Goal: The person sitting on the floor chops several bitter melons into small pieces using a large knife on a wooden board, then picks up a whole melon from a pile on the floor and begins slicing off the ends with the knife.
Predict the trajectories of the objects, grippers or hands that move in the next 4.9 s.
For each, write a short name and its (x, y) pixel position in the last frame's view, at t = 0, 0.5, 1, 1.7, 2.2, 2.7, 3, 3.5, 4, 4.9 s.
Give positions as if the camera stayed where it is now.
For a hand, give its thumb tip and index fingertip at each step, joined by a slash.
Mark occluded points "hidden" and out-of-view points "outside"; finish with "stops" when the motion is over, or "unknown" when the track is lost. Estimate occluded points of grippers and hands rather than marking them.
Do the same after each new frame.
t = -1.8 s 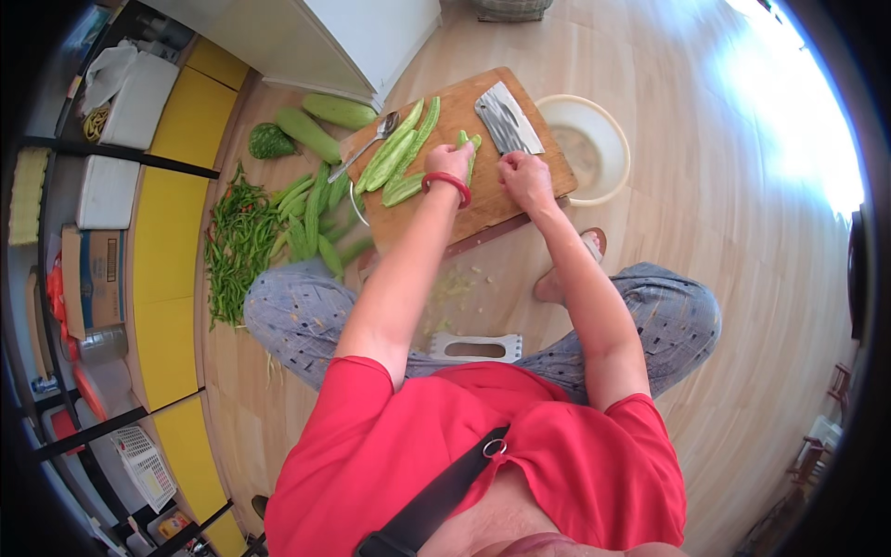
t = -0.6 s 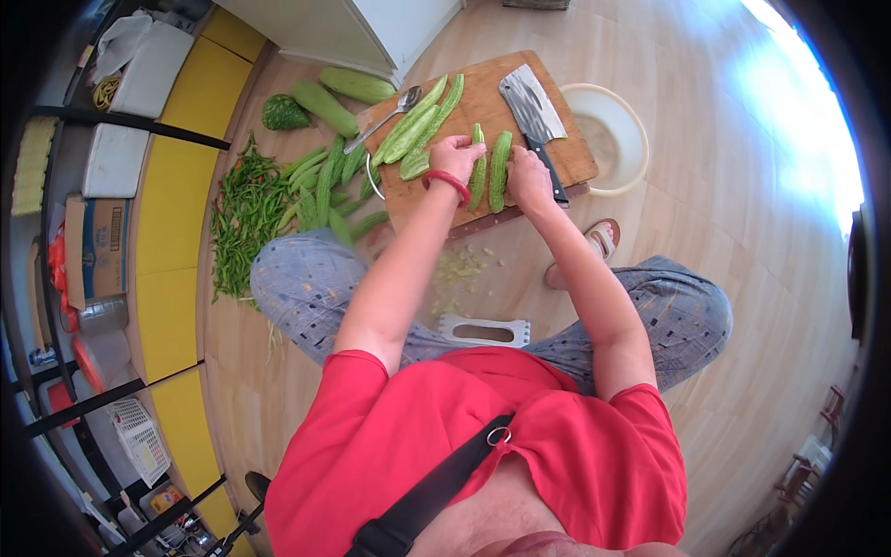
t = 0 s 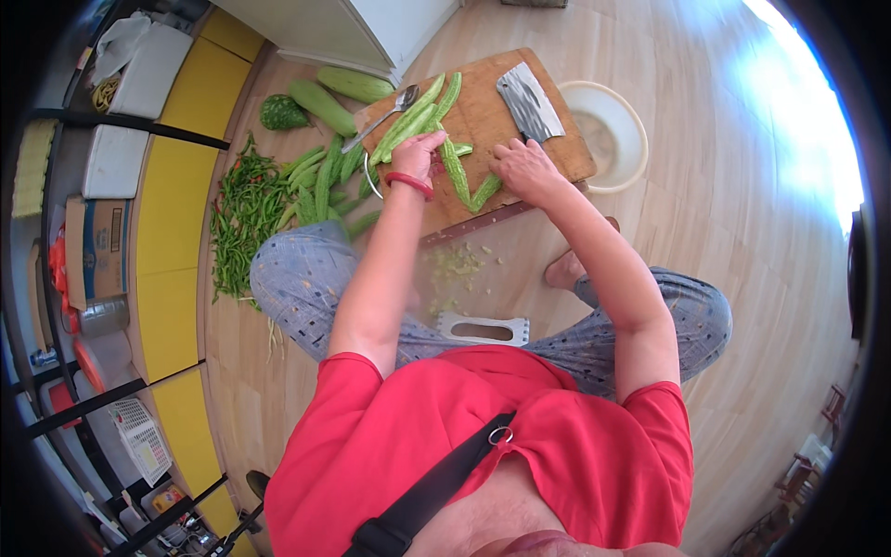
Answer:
cleaver with black handle: (532, 114) (532, 114) (537, 109) (539, 116) (511, 145) (501, 136) (504, 145) (499, 138) (497, 135) (495, 132)
bitter melon half: (452, 167) (481, 163) hidden hidden hidden hidden hidden hidden hidden hidden
bitter melon half: (487, 188) (502, 158) (500, 163) (507, 169) (513, 175) stops
left hand: (442, 133)/(440, 134) (483, 136)/(474, 136) (506, 162)/(493, 143) (514, 182)/(509, 147) (520, 186)/(512, 149) (520, 185)/(512, 152) (518, 183)/(510, 151) (519, 180)/(512, 149) (519, 182)/(513, 153) (514, 185)/(513, 157)
right hand: (510, 177)/(503, 169) (498, 166)/(515, 173) (540, 164)/(555, 150) (550, 167)/(565, 151) (550, 213)/(557, 207) (538, 205)/(545, 205) (540, 220)/(552, 215) (537, 206)/(547, 202) stops

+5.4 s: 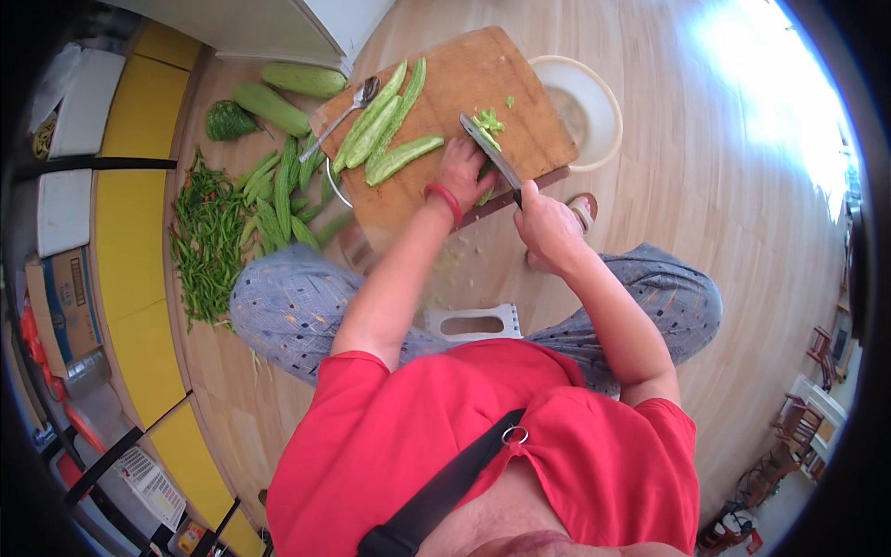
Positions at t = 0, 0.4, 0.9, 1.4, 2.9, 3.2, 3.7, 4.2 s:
left hand: (493, 173)/(490, 151) (495, 174)/(494, 153) (492, 176)/(489, 158) (493, 178)/(487, 159) (494, 192)/(493, 163) stops
right hand: (524, 208)/(535, 202) (518, 203)/(530, 195) (522, 216)/(534, 209) (518, 206)/(527, 197) (522, 217)/(533, 209) (520, 209)/(530, 202) (524, 215)/(532, 207) (517, 193)/(527, 184)

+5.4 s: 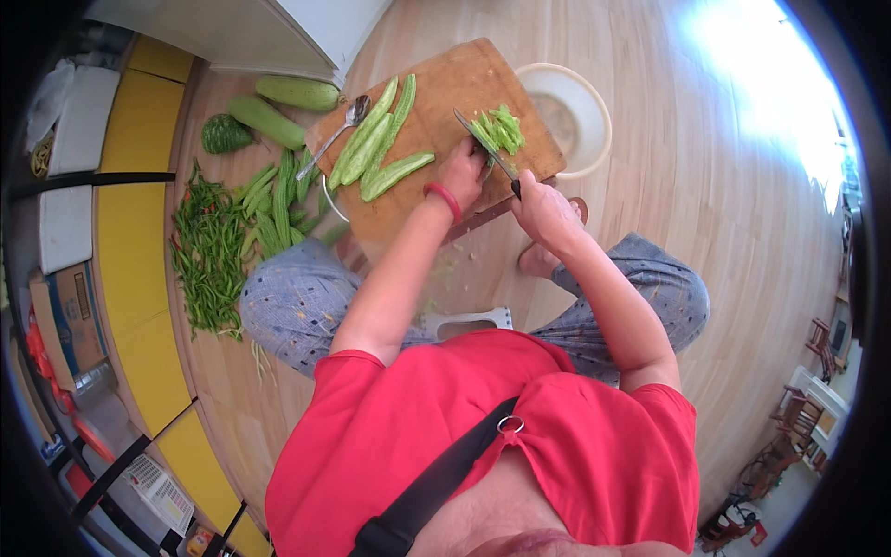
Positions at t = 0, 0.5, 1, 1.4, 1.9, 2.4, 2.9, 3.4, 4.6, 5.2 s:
cleaver with black handle: (490, 153) (490, 156) (492, 161) (488, 163) (488, 164) (483, 166) (481, 163) (480, 163) (478, 167) (478, 176)
left hand: (488, 166)/(491, 151) (485, 168)/(489, 155) (488, 166)/(490, 157) (486, 167)/(489, 161) (484, 169)/(488, 165) (475, 174)/(485, 168) (477, 177)/(487, 170) (475, 179)/(482, 175) (472, 184)/(478, 181) (474, 186)/(478, 182)
right hand: (522, 200)/(532, 191) (520, 204)/(531, 193) (518, 209)/(530, 199) (515, 210)/(526, 200) (514, 209)/(522, 202) (511, 214)/(520, 207) (509, 212)/(518, 204) (504, 211)/(515, 204) (503, 219)/(514, 212) (505, 227)/(517, 220)

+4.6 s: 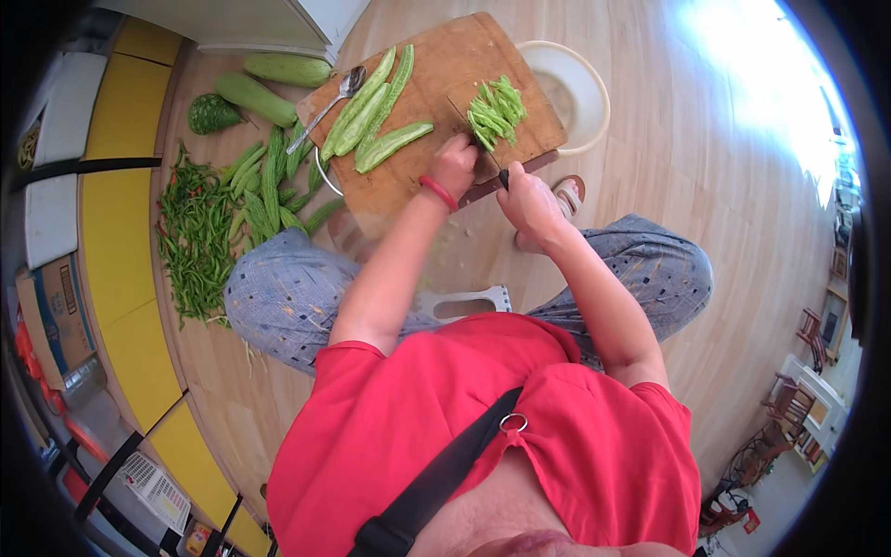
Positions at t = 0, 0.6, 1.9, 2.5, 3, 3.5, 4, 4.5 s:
cleaver with black handle: (479, 138) (479, 147) (477, 142) (476, 140) (476, 137) (491, 120) (471, 162) (482, 158)
left hand: (472, 156)/(478, 153) (474, 158)/(478, 154) (471, 157)/(475, 156) (468, 157)/(473, 154) (466, 156)/(472, 154) (463, 144)/(463, 140) (395, 104)/(402, 106) (396, 122)/(408, 123)
right hand: (505, 190)/(516, 184) (508, 198)/(519, 191) (505, 188)/(517, 182) (501, 186)/(512, 179) (500, 178)/(507, 176) (501, 161)/(500, 161) (508, 202)/(520, 185) (504, 199)/(511, 182)

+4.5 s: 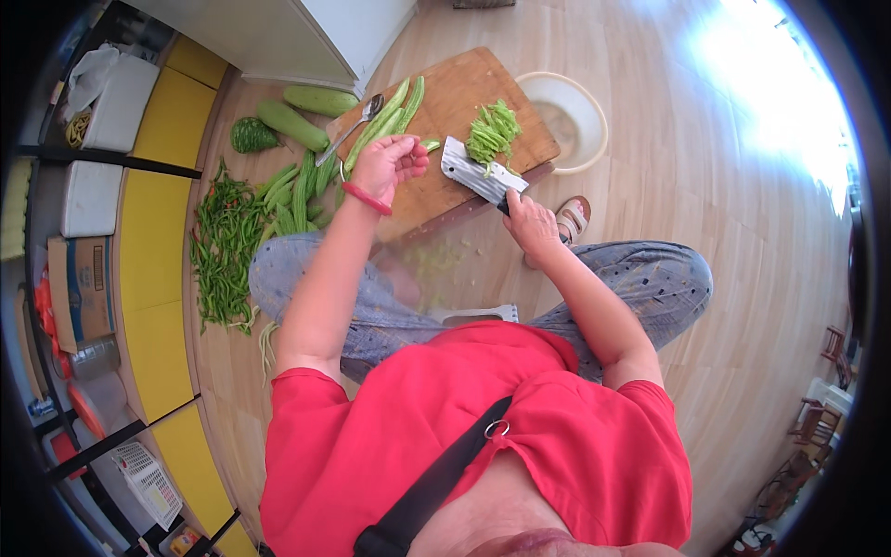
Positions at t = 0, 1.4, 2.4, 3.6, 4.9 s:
cleaver with black handle: (486, 177) (519, 116) (527, 125) stops
bitter melon half: (415, 152) (415, 152) (427, 183) (452, 175) (454, 190)
bitter melon half: (384, 131) (384, 131) (360, 177) (416, 194) (428, 186)
pile of bitter melon slices: (493, 132) (571, 136) stops
left hand: (407, 141)/(417, 142) (375, 169)/(367, 157) (366, 188)/(367, 190) (433, 187)/(416, 179) (433, 181)/(425, 173)
right hand: (509, 217)/(515, 201) (533, 155)/(546, 136) (461, 185)/(460, 175) (473, 199)/(486, 188) (459, 192)/(477, 193)

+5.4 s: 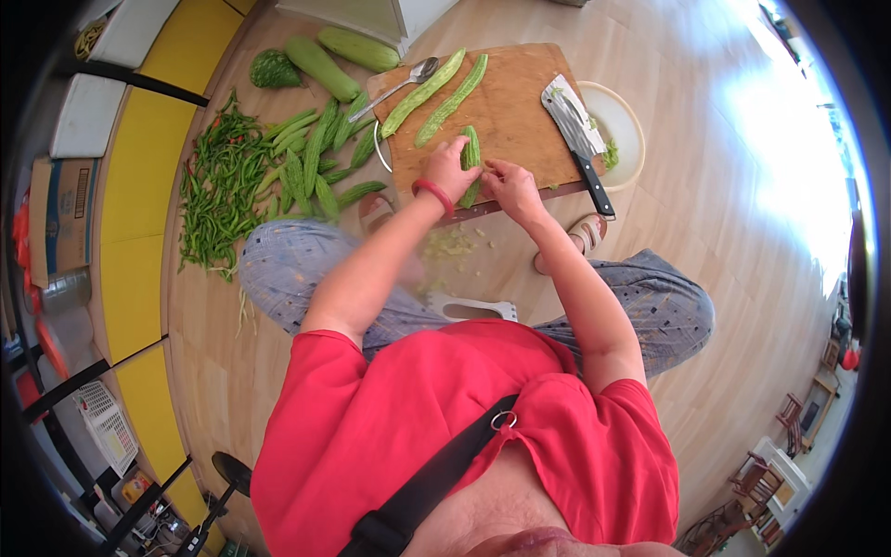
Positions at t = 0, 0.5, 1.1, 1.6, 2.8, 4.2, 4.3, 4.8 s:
cleaver with black handle: (574, 130) (571, 124) (541, 140) (535, 140) (536, 142) (531, 148) (533, 155) (537, 157)
bitter melon half: (471, 164) (511, 154) (521, 166) (524, 176) stops
left hand: (474, 167)/(463, 139) (514, 156)/(505, 126) (524, 160)/(525, 137) (527, 162)/(526, 138) (528, 165)/(530, 144) (525, 163)/(527, 155) stops
right hand: (483, 176)/(488, 166) (568, 173)/(585, 144) (555, 182)/(567, 182) (549, 182)/(557, 182) (547, 191)/(558, 187) (546, 195)/(558, 190) stops

